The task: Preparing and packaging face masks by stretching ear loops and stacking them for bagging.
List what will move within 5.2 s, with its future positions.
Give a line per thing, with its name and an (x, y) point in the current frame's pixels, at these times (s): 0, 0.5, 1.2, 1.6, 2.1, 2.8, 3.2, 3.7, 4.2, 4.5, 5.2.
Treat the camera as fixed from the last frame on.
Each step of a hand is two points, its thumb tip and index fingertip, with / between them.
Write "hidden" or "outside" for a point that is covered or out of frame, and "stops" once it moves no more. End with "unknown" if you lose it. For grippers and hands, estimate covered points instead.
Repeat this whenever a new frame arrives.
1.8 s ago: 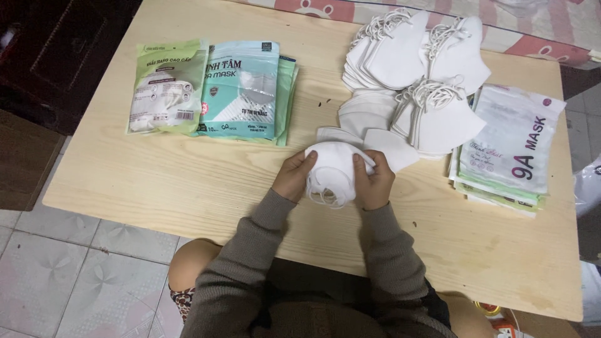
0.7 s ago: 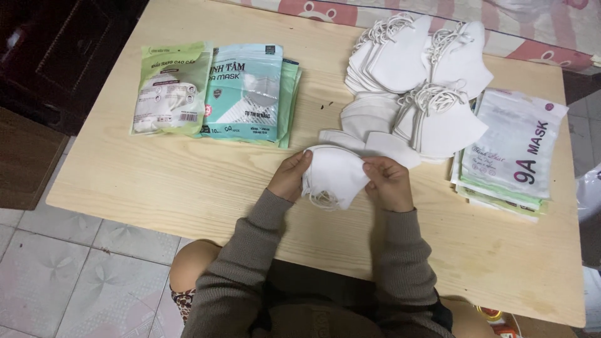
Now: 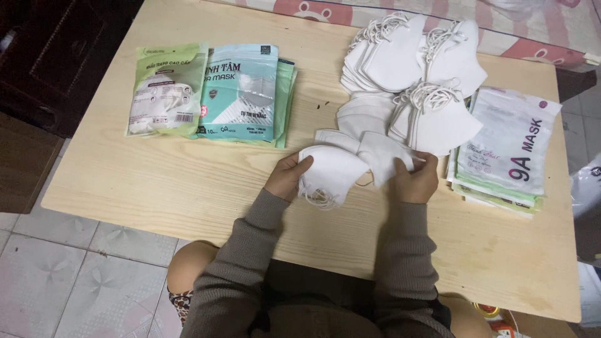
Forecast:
stack of white face masks: (329, 175) (325, 175) (325, 172) (315, 170) (315, 169) (324, 173) (326, 176) (283, 163) (314, 171) (323, 179) (329, 182)
white folded face mask: (385, 156) (355, 168) (328, 167) (319, 165) (319, 165) hidden hidden hidden hidden hidden hidden
white folded face mask: (337, 140) (337, 140) (337, 140) (337, 140) (349, 154) (338, 171) (333, 174) (284, 159) (317, 168) (327, 176) hidden
white folded face mask: hidden hidden hidden hidden hidden (336, 139) (336, 139) (339, 155) (367, 144) (367, 148) (338, 179)
left hand: (313, 157)/(318, 151) (313, 156)/(319, 152) (306, 156)/(311, 153) (295, 152)/(301, 149) (295, 152)/(301, 149) (305, 155)/(311, 154) (307, 157)/(313, 154) (257, 146)/(266, 136) (288, 155)/(293, 144) (305, 161)/(311, 154) (309, 163)/(316, 156)
right hand: (397, 160)/(418, 154) (378, 159)/(385, 156) (362, 156)/(374, 150) (372, 155)/(375, 155) (360, 165)/(369, 156) (356, 162)/(365, 155) (345, 166)/(353, 157) (341, 170)/(366, 140) (375, 157)/(389, 145) (387, 155)/(393, 148) (358, 168)/(360, 170)

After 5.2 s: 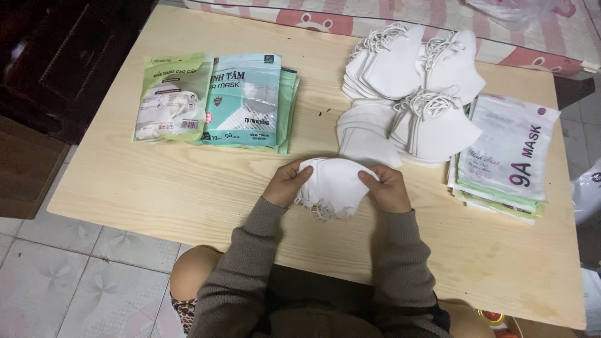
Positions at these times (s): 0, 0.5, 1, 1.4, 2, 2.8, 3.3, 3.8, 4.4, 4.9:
white folded face mask: (369, 148) (369, 148) (369, 148) (369, 148) (369, 151) (337, 180) (333, 183) (329, 182) hidden hidden
white folded face mask: hidden hidden hidden hidden hidden (365, 145) (366, 150) (381, 151) (347, 173) (334, 179)
left hand: (311, 167)/(318, 160) (308, 163)/(313, 156) (317, 168)/(318, 158) (320, 174)/(308, 141) (317, 176)/(327, 172) (309, 158)/(320, 163) (315, 166)/(318, 169) (311, 164)/(314, 164) stops
right hand: (359, 171)/(361, 173) (359, 169)/(361, 171) (349, 172)/(350, 175) (345, 171)/(347, 153) (386, 163)/(402, 156) (367, 172)/(371, 170) (376, 170)/(398, 152) (410, 160)/(416, 157) (376, 165)/(379, 160) (372, 163)/(373, 161)

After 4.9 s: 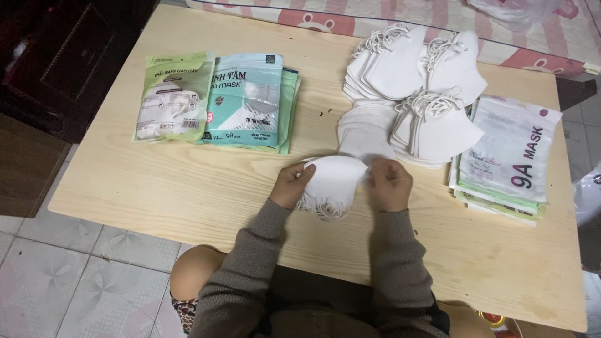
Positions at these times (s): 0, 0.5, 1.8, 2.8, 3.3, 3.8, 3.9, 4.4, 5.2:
stack of white face masks: (331, 186) (332, 188) (333, 187) (335, 187) (337, 185) (349, 180) (354, 177) (354, 171) (329, 173)
white folded face mask: (364, 143) (365, 147) (338, 182) (338, 183) hidden hidden hidden hidden hidden
white folded face mask: hidden hidden (364, 144) (389, 146) (350, 172) (354, 172) (361, 170) (360, 166) hidden
left hand: (312, 164)/(317, 164) (314, 166)/(320, 167) (320, 168)/(324, 168) (325, 172)/(326, 170) (318, 164)/(322, 165) (336, 159)/(338, 157) (341, 155)/(342, 153) (339, 156)/(343, 145) (308, 153)/(313, 148)
right hand: (373, 163)/(374, 161) (378, 167)/(390, 159) (375, 162)/(383, 157) (408, 153)/(416, 150) (375, 164)/(380, 163) (387, 159)/(387, 159) (410, 156)/(405, 159) (401, 158)/(401, 156) (385, 163)/(397, 154)

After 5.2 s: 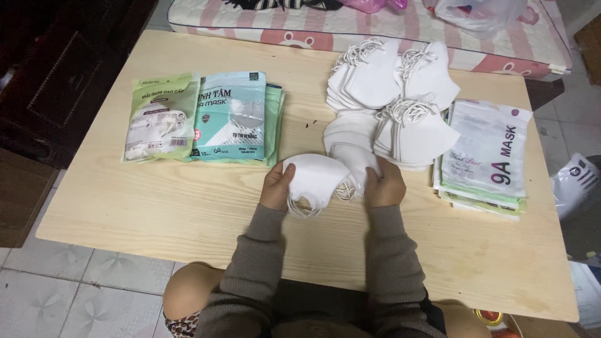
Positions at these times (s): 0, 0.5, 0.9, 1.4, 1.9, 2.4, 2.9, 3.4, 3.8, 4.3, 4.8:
white folded face mask: (357, 163) (376, 163) (339, 179) (327, 180) (322, 173) (318, 174) (316, 173) (315, 173) (316, 176) hidden hidden
white folded face mask: hidden hidden hidden (354, 157) (354, 157) (355, 162) (354, 162) (356, 163) (361, 173) (322, 179) (320, 177)
right hand: (368, 168)/(379, 158) (401, 164)/(409, 167) (364, 164)/(368, 164) (347, 168)/(351, 168) (370, 165)/(381, 157) (371, 173)/(380, 165) (378, 163)/(380, 164) (385, 160)/(385, 162) (387, 161)/(385, 161) (352, 168)/(352, 169) (371, 169)/(377, 170)

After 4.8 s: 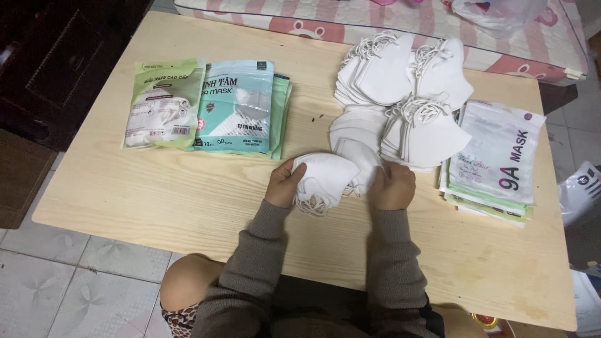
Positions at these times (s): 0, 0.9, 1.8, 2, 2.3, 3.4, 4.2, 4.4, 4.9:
white folded face mask: (362, 160) (333, 178) (330, 176) (330, 176) (326, 177) hidden hidden hidden hidden
white folded face mask: hidden (358, 155) (358, 155) (359, 159) (380, 156) (334, 181) (326, 179) hidden hidden
white folded face mask: hidden hidden hidden hidden hidden (357, 157) (380, 169) (345, 182) (331, 182)
right hand: (379, 169)/(385, 170) (355, 170)/(357, 169) (376, 172)/(378, 169) (383, 168)/(385, 166) (406, 165)/(407, 163) (366, 174)/(380, 162) (408, 165)/(415, 163) (374, 167)/(383, 163) (360, 169)/(363, 167)

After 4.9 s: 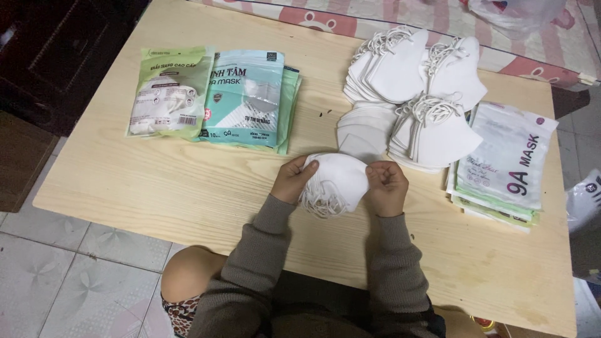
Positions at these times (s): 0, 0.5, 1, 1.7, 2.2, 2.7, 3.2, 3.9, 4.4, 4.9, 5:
stack of white face masks: (333, 183) (329, 178) (324, 196) (346, 199) (327, 205) (331, 204) (324, 200) (315, 217) stops
left hand: (317, 161)/(320, 156) (309, 162)/(303, 144) (302, 167)/(310, 163) (334, 177)/(345, 168) (287, 171)/(319, 167) (317, 204)/(321, 186) (308, 189)/(296, 159) (294, 177)/(309, 190) stops
right hand: (369, 167)/(373, 165) (350, 183)/(347, 158) (330, 189)/(341, 157) (352, 196)/(354, 176) (332, 203)/(335, 189) (340, 212)/(365, 175) (323, 212)/(334, 202) (327, 217)/(328, 200) (323, 228)/(327, 204) (335, 215)/(325, 204) (329, 221)/(326, 205)

